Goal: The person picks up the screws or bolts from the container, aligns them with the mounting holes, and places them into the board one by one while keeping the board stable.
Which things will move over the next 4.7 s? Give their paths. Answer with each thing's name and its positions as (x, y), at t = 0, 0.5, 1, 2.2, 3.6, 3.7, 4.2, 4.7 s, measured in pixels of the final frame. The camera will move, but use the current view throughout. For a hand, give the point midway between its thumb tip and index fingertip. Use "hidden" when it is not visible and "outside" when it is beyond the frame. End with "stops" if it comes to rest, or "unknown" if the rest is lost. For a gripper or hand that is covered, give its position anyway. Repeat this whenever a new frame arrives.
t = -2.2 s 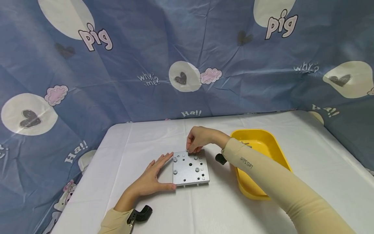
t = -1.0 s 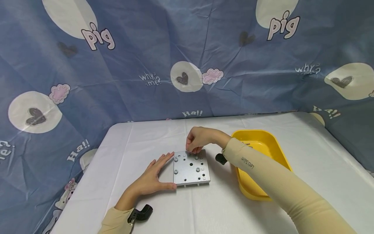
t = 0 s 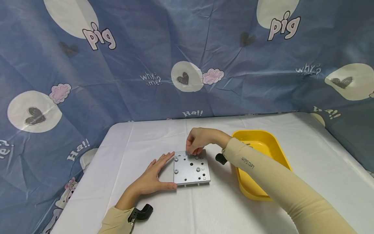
right hand: (185, 153) (186, 154) (189, 151) (223, 134) (234, 148) (234, 148) (233, 151) (237, 152)

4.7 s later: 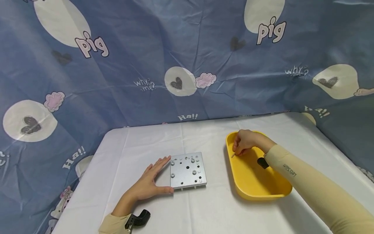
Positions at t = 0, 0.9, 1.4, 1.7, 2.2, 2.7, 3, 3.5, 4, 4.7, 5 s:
thin silver screw: (233, 155) (236, 154) (236, 154) (236, 154) (237, 154) (237, 154) (237, 149) (230, 143) (220, 138) (205, 140) (200, 141)
right hand: (232, 153) (238, 155) (237, 156) (237, 156) (238, 157) (237, 153) (235, 148) (225, 140) (215, 136) (201, 137) (196, 139)

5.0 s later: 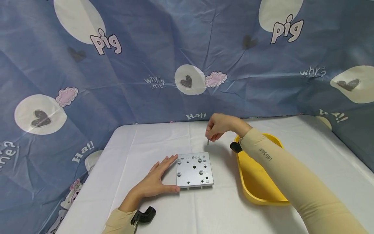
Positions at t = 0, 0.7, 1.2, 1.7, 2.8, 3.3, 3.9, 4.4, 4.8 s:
thin silver screw: (208, 141) (198, 146) (193, 151) (191, 152) (182, 156) (182, 157) stops
right hand: (204, 138) (194, 143) (190, 148) (187, 149) (178, 153) (178, 154) (180, 154) (193, 148) (210, 142)

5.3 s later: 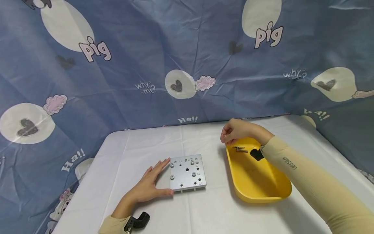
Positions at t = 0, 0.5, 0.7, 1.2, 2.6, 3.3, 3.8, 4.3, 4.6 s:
right hand: (218, 142) (228, 145) (232, 149) (238, 152) (242, 151) (235, 149) (236, 151) stops

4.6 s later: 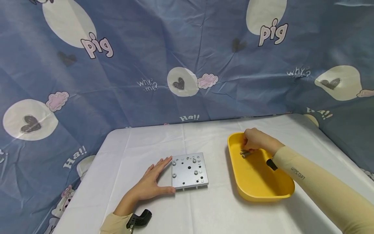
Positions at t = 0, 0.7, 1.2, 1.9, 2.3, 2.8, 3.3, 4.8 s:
silver socket bolt: hidden hidden hidden hidden (243, 150) (242, 148) (245, 144) (204, 161)
right hand: (241, 149) (241, 148) (241, 149) (241, 149) (241, 149) (241, 150) (243, 145) (201, 160)

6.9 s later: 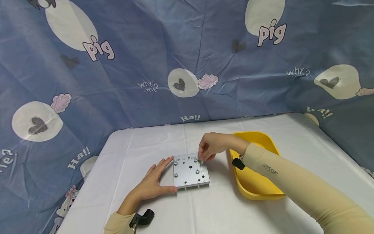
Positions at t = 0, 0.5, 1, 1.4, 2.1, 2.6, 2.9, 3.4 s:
right hand: (198, 160) (211, 146) (233, 141) (236, 146) (236, 148) (243, 149) stops

